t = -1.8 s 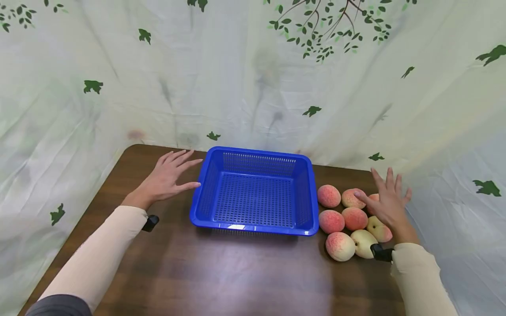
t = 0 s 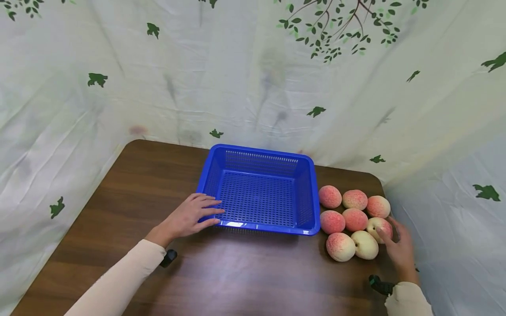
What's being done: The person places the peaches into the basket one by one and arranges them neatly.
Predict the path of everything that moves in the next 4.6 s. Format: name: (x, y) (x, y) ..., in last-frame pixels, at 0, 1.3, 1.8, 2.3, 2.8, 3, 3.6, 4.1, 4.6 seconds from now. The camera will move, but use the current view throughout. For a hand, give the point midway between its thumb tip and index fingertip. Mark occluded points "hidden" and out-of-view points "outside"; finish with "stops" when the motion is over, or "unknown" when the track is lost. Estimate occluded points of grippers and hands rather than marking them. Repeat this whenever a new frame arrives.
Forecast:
cream and pink peach: (379, 230) (380, 230) (382, 231) (393, 230) (386, 212) (374, 203) (333, 180) (304, 169) (273, 163)
left hand: (214, 217) (211, 222) (209, 221) (209, 223) (209, 222) (207, 223) stops
right hand: (377, 222) (376, 224) (380, 226) (391, 226) (384, 209) (371, 200) (331, 177) (301, 166) (269, 160)

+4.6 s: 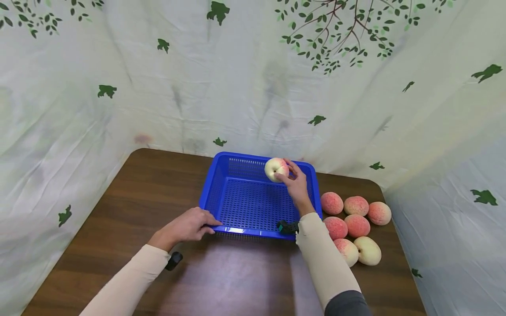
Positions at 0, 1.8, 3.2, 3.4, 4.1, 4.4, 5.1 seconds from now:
cream and pink peach: (277, 169) (231, 180) stops
left hand: (210, 228) (211, 229) (217, 230) (219, 231) stops
right hand: (272, 166) (226, 178) (284, 165) (299, 168) (352, 190) (365, 211) (362, 238)

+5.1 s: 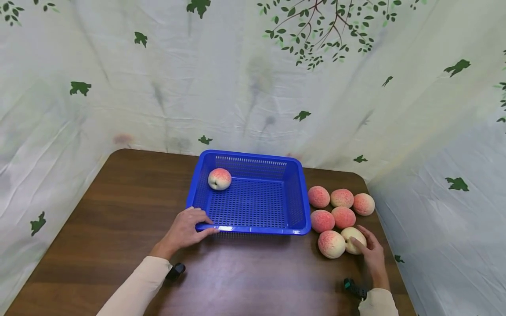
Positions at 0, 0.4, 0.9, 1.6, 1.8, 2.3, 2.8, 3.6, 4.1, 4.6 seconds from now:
pale yellow peach: (353, 241) (354, 241) (354, 241) (365, 231) (363, 226) (343, 206) (316, 184) (272, 166) (255, 167) (246, 176)
right hand: (348, 230) (347, 235) (349, 234) (362, 226) (360, 221) (339, 201) (312, 179) (268, 162) (250, 164) (241, 172)

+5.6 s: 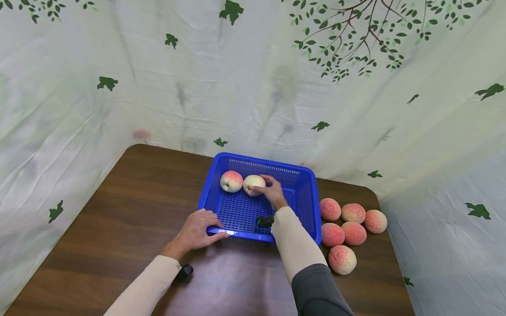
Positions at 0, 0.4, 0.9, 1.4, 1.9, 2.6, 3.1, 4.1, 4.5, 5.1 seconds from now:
pink speckled cream peach: (342, 260) (342, 260) (342, 260) (342, 260) (342, 260) (342, 260) (342, 260) (346, 258) (347, 258) (354, 249)
right hand: (249, 182) (249, 180) (255, 176) (276, 175) (299, 183) (333, 208) (345, 230) (336, 251) (338, 251) (347, 241)

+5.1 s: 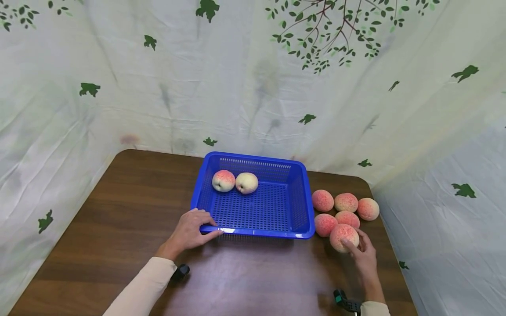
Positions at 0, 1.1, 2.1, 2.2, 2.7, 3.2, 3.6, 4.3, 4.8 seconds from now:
pink speckled cream peach: (344, 238) (324, 206) (292, 180) (290, 180) (283, 175) (272, 180) (268, 183) stops
right hand: (339, 231) (318, 200) (285, 175) (283, 174) (275, 171) (266, 176) (262, 179) (266, 176) (288, 176)

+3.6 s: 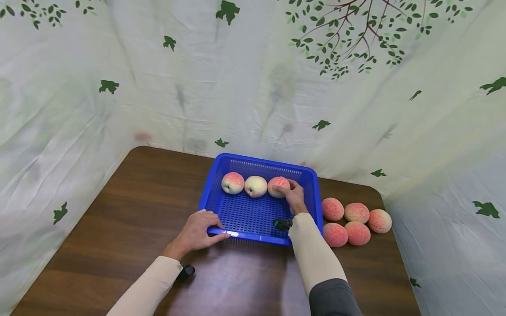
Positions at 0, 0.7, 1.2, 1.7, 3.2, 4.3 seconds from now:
right hand: (272, 183) (276, 180) (299, 182) (338, 191) (351, 226) (363, 223)

